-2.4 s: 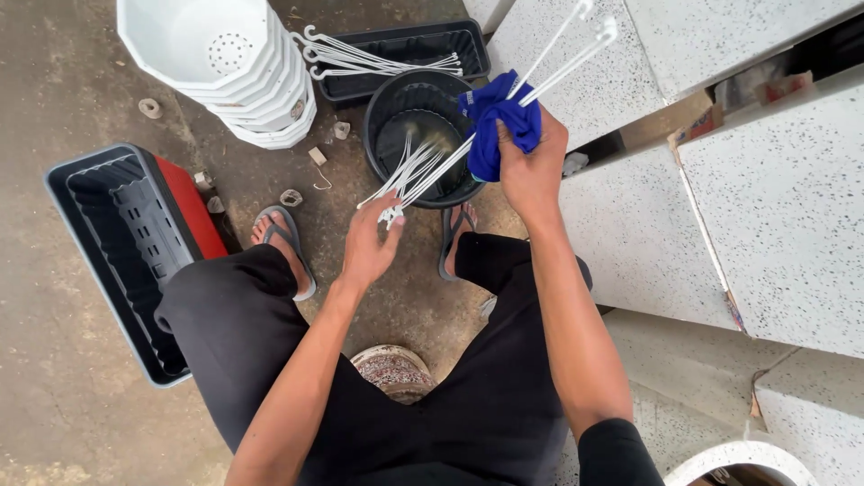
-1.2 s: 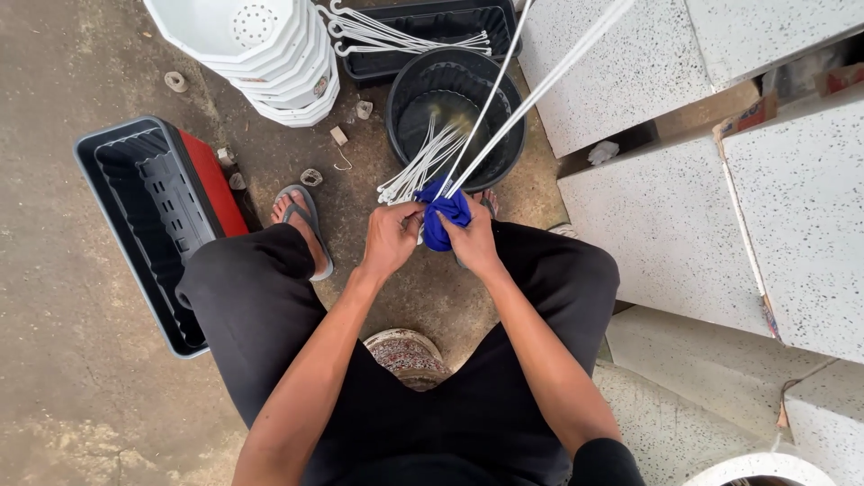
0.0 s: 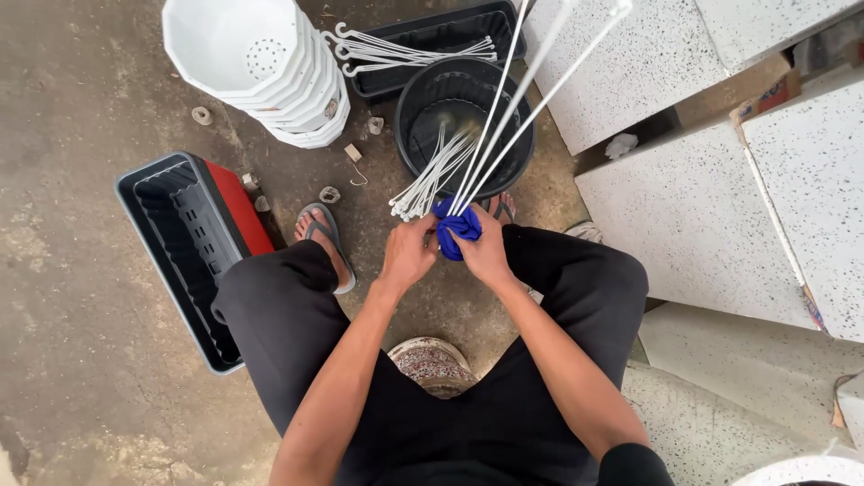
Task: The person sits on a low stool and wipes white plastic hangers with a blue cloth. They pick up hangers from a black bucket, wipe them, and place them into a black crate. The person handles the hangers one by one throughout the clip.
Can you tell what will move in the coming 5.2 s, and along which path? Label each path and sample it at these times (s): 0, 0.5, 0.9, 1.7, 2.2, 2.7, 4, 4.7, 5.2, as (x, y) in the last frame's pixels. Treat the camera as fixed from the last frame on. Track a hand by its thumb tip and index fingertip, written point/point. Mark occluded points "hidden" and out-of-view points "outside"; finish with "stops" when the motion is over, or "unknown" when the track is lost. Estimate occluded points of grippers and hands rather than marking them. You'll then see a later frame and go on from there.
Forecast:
blue and teal cloth: (455, 228) (446, 231) (450, 224) (477, 195) (445, 217) (456, 229) (455, 240) (492, 233) (470, 243)
white plastic three-strand pot hanger: (494, 138) (485, 145) (472, 201) (450, 207) (425, 212) (381, 205) (368, 210) (395, 194) (363, 194)
left hand: (434, 237)/(437, 233) (426, 239)/(430, 243) (413, 245)/(415, 247) (410, 219)/(406, 175) (430, 220)/(434, 198) (414, 208)/(419, 206) (416, 225)/(423, 232) (454, 214)/(453, 222) (434, 215)/(434, 225)
right hand: (447, 219)/(449, 225) (434, 230)/(444, 225) (450, 217)/(453, 232) (484, 192)/(471, 192) (438, 207)/(428, 210) (457, 230)/(454, 209) (460, 217)/(456, 234) (500, 214)/(489, 219) (469, 228)/(469, 243)

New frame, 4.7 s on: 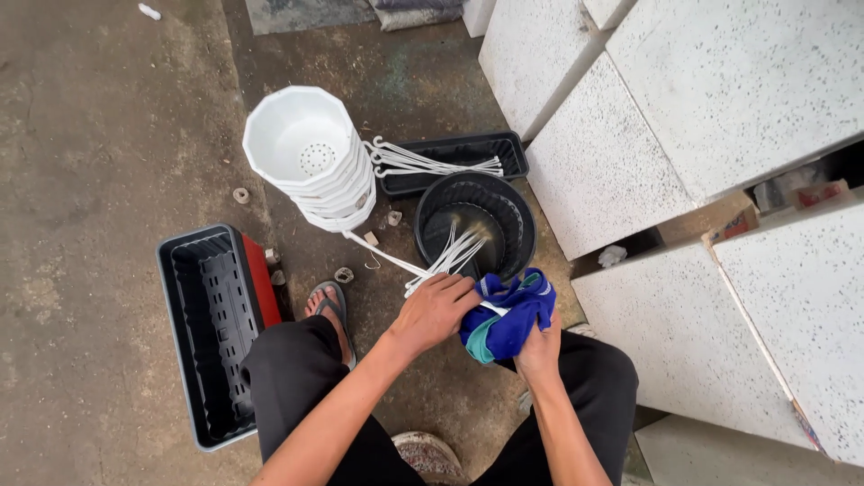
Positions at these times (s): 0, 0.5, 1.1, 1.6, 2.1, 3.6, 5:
blue and teal cloth: (508, 316) (486, 324) (484, 321) (496, 245) (493, 202) (504, 206) (499, 218)
white plastic three-strand pot hanger: (424, 274) (394, 272) (388, 282) (363, 234) (380, 217) (419, 225) (397, 216)
left hand: (474, 296)/(471, 304) (455, 296)/(452, 306) (449, 302)/(454, 308) (463, 241)/(466, 240) (471, 210)/(470, 214) (484, 202)/(481, 211) (475, 206)/(476, 213)
right hand: (515, 299)/(506, 303) (486, 310)/(485, 324) (493, 311)/(490, 323) (503, 224)/(497, 238) (497, 172)/(489, 181) (503, 183)/(494, 188) (501, 191)/(493, 193)

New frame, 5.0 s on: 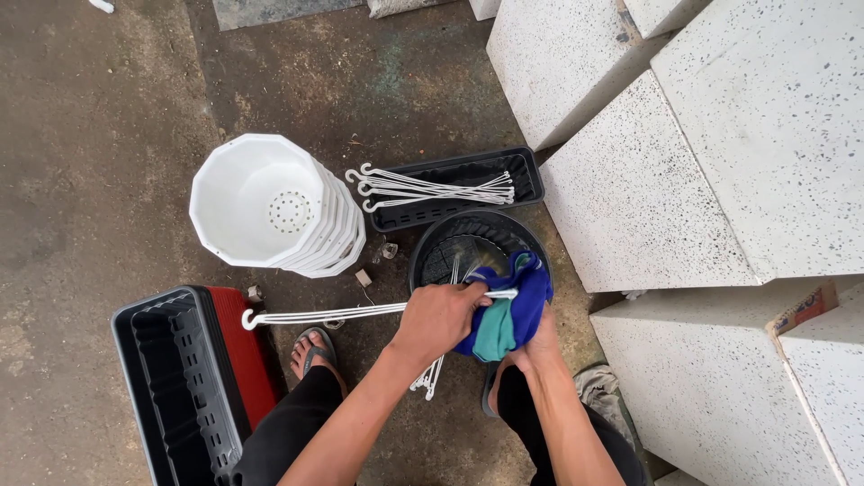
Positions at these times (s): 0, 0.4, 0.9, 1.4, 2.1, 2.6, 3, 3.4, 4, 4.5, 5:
blue and teal cloth: (508, 309) (507, 307) (506, 305) (516, 287) (508, 288) (501, 300) (497, 301) (493, 300) (488, 294) (516, 288) (512, 294)
white plastic three-strand pot hanger: (381, 309) (381, 308) (384, 309) (410, 302) (416, 307) (381, 305) (377, 301) (365, 303) (349, 301) (406, 302) (415, 301)
left hand: (477, 296)/(479, 301) (477, 295)/(476, 299) (473, 295)/(475, 301) (483, 291)/(475, 299) (477, 286)/(472, 297) (473, 294)/(471, 297) (463, 292)/(469, 294) (462, 292)/(469, 293) (458, 289)/(464, 290) (465, 283)/(466, 290) (481, 291)/(475, 306)
right hand: (511, 273)/(500, 275) (510, 274)/(499, 275) (513, 275)/(503, 274) (511, 272)/(500, 271) (521, 270)/(510, 265) (519, 276)/(508, 269) (513, 276)/(502, 268) (509, 279)/(499, 268) (508, 283)/(500, 269) (518, 273)/(511, 262) (521, 272)/(515, 259)

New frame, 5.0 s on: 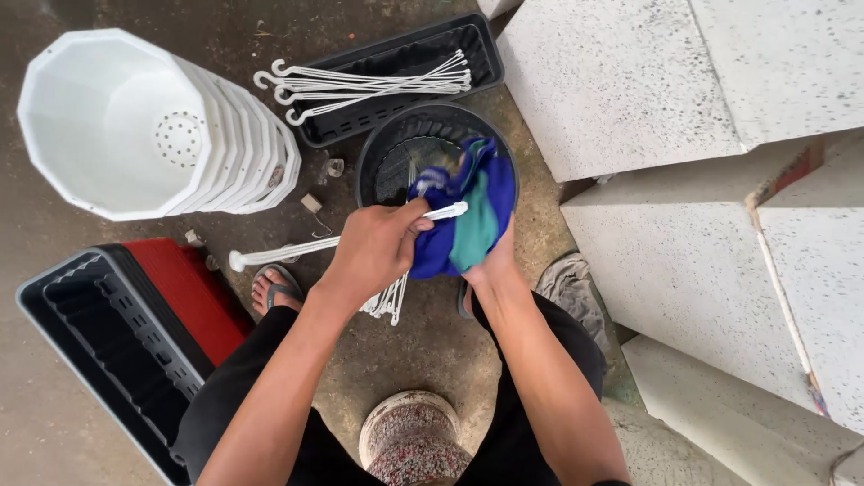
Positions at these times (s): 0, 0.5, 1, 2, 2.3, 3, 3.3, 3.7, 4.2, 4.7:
blue and teal cloth: (464, 211) (450, 221) (449, 215) (456, 216) (443, 205) (452, 212) (442, 205) (446, 218) stops
white plastic three-strand pot hanger: (346, 240) (330, 242) (332, 241) (335, 236) (328, 237) (336, 236) (319, 243) (353, 227) (337, 226) (338, 228)
left hand: (423, 216)/(419, 234) (414, 218)/(411, 231) (412, 213)/(414, 226) (421, 213)/(424, 222) (412, 208)/(416, 214) (421, 214)/(419, 228) (411, 204)/(405, 217) (419, 205)/(405, 219) (423, 220)/(403, 230) (422, 220)/(401, 226)
right hand: (472, 184)/(464, 169) (466, 192)/(457, 172) (456, 195)/(446, 171) (458, 193)/(448, 175) (449, 190)/(438, 175) (444, 184)/(431, 175) (445, 182)/(431, 176) (437, 184)/(422, 183) (443, 181)/(425, 185) (448, 191)/(439, 194)

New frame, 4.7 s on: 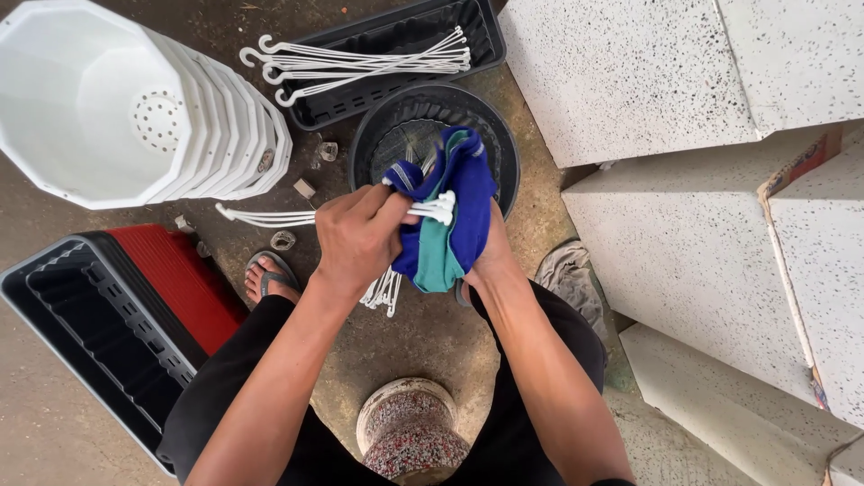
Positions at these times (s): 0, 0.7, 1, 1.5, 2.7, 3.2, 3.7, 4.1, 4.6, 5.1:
blue and teal cloth: (441, 211) (445, 203) (448, 194) (510, 167) (490, 253) (527, 309) (410, 361) (446, 233) (372, 341) (435, 286)
white plastic three-strand pot hanger: (331, 216) (305, 223) (309, 225) (354, 190) (471, 287) (582, 281) (509, 243) (423, 248) (352, 221) (471, 197)
left hand: (420, 208)/(399, 214) (417, 192)/(403, 201) (415, 186)/(397, 201) (402, 195)/(394, 175) (429, 356)/(454, 337) (386, 374)/(400, 365) (372, 351)/(382, 381) (353, 369)/(381, 389) (343, 322)/(379, 330) (377, 313)/(386, 318)
right hand: (448, 177)/(439, 180) (442, 181)/(441, 176) (440, 174)/(440, 156) (454, 174)/(461, 153) (521, 230)/(511, 224) (550, 286)/(541, 282) (413, 347)/(400, 345) (444, 193)/(422, 189) (350, 326)/(361, 302) (427, 268)/(427, 280)

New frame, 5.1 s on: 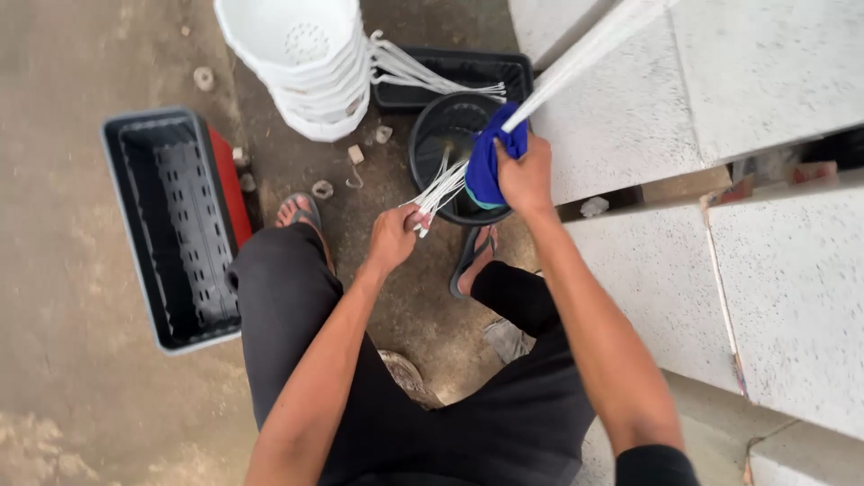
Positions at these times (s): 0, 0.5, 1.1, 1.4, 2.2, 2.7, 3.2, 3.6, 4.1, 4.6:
blue and teal cloth: (493, 157) (577, 105) (550, 186) (489, 244) (470, 227) (471, 229) (465, 235) (480, 220) (538, 178) (533, 177)
white plastic three-strand pot hanger: (527, 108) (531, 126) (463, 194) (451, 187) (470, 204) (469, 204) (463, 212) (454, 219) (438, 212) (454, 215)
left hand: (419, 214)/(423, 222) (415, 223)/(406, 213) (446, 220)/(447, 217) (445, 213)/(448, 212) (441, 225)/(452, 234) (435, 226)/(449, 231) (436, 230)/(447, 235) (438, 234)/(443, 236) (441, 221)/(438, 221) (438, 220)/(435, 227)
right hand: (492, 139)/(488, 152) (588, 85)/(576, 108) (546, 186)/(534, 198) (518, 227)/(497, 228) (474, 216)/(474, 195) (478, 209)/(469, 214) (467, 221)/(467, 209) (492, 201)/(485, 199) (524, 173)/(533, 142) (521, 156)/(532, 126)

